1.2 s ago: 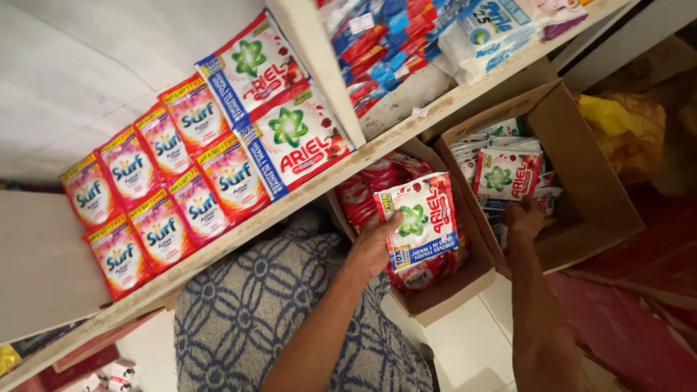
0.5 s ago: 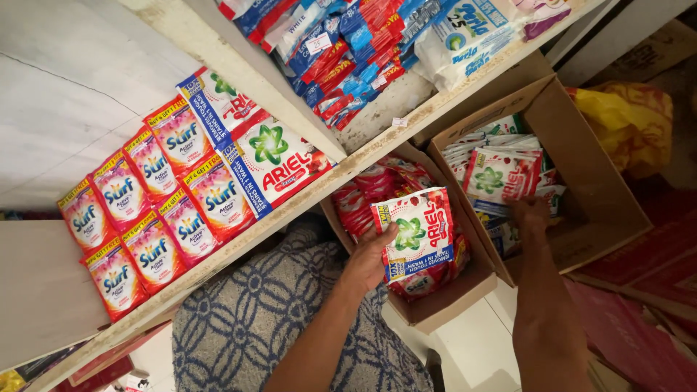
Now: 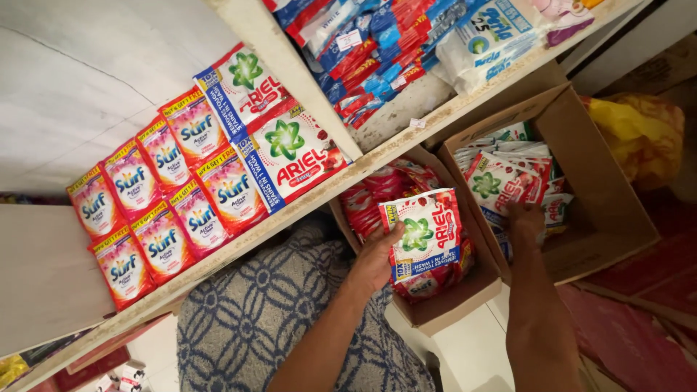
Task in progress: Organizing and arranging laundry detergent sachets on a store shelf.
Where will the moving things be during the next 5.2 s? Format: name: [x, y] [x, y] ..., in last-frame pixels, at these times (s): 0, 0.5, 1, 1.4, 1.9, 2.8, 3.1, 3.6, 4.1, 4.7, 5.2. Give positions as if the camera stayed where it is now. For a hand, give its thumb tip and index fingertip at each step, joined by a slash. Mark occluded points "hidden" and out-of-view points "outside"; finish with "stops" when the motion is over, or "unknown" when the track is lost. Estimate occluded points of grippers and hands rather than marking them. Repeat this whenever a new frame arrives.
Ariel detergent sachet stack: [420, 234] [418, 236] [406, 237] [384, 216] [376, 213] [323, 223] [321, 216] [326, 230] [329, 215] stops
Ariel detergent sachet: [499, 186] [503, 196] [549, 223] [450, 237] [402, 248] [355, 251] [352, 253] [342, 269] [342, 254] [346, 260] [341, 256]
left hand: [401, 223]/[410, 218] [406, 235]/[411, 222] [399, 239]/[372, 194] [391, 234]/[403, 221] [358, 242]/[371, 236] [316, 256]/[317, 269] [318, 250]/[318, 267] [316, 257]/[325, 246] [312, 250]/[322, 234] [303, 241]/[319, 229] [295, 235]/[316, 225]
right hand: [508, 203]/[517, 206] [528, 205]/[531, 196] [572, 248]/[580, 220] [483, 236]/[480, 220] [430, 246]/[429, 244] [345, 256]/[361, 233] [342, 259]/[354, 242] [340, 269]/[344, 262] [356, 253]/[361, 240] [377, 249]/[376, 247] [354, 252]/[350, 248]

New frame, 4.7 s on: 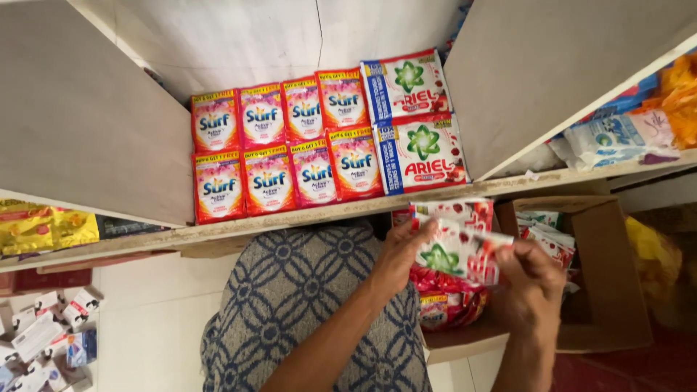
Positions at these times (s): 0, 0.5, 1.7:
right hand: [502, 254]/[501, 252] [488, 249]/[484, 245] [461, 238]/[462, 228]

